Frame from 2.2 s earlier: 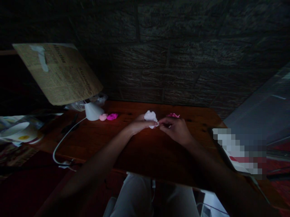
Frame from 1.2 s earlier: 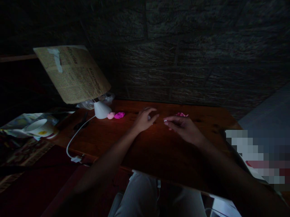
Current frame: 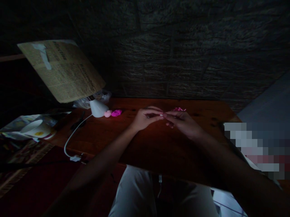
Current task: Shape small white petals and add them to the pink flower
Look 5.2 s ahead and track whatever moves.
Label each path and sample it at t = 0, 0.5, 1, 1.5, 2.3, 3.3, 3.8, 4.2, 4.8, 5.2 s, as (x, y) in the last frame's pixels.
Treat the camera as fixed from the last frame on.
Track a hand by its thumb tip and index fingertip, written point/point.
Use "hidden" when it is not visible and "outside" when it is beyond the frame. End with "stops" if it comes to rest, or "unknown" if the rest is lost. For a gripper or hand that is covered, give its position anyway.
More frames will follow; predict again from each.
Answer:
left hand: (163, 118)/(163, 116) (160, 114)/(164, 111) (159, 112)/(163, 111) (163, 120)/(159, 119) (161, 133)/(162, 130) (159, 134)/(159, 129) (161, 137)/(157, 131) (162, 134)/(161, 129) stops
right hand: (161, 116)/(158, 118) (161, 114)/(158, 116) (159, 116)/(157, 119) (164, 112)/(164, 125) (159, 128)/(160, 129) (158, 132)/(156, 125) (158, 132)/(157, 126) (161, 130)/(159, 124) stops

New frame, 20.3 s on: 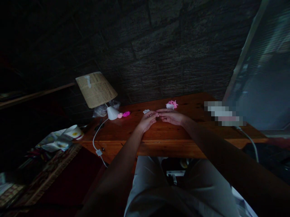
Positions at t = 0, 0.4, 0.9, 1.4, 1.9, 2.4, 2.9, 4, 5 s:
white clay lump: (146, 112) (146, 112) (146, 112) (146, 112) (146, 112) (146, 112) (146, 112) (146, 112) (154, 108)
left hand: (160, 114)/(156, 115) (159, 115)/(156, 115) (159, 115)/(156, 114) (159, 115)/(157, 114) (159, 116)/(157, 114) (158, 113)/(157, 114) (157, 111)/(155, 113) (150, 112)/(151, 104) (157, 112)/(157, 102)
right hand: (158, 116)/(156, 112) (158, 117)/(156, 112) (158, 117)/(156, 112) (158, 117)/(156, 112) (158, 116)/(156, 112) (158, 117)/(156, 112) (159, 113)/(158, 111) (161, 112)/(159, 115) (156, 110)/(157, 115)

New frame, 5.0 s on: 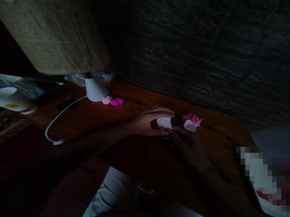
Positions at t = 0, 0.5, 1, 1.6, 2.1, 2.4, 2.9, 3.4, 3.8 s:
white clay lump: (164, 124) (160, 123) (158, 125) (157, 121) (158, 119) (159, 119) (164, 130) (162, 127) (160, 129)
left hand: (167, 133)/(176, 118) (164, 131)/(164, 122) (164, 135)/(166, 127) (164, 126)/(166, 114) (164, 126)/(167, 113) (163, 128)/(167, 112) (165, 141)/(166, 121) (166, 132)/(168, 127) (168, 131)/(167, 130)
right hand: (167, 130)/(164, 132) (167, 136)/(163, 133) (167, 137)/(164, 134) (173, 134)/(169, 132) (169, 138)/(166, 139) (168, 139)/(164, 138) (174, 130)/(172, 140) (174, 131)/(172, 133) (172, 132)/(169, 135)

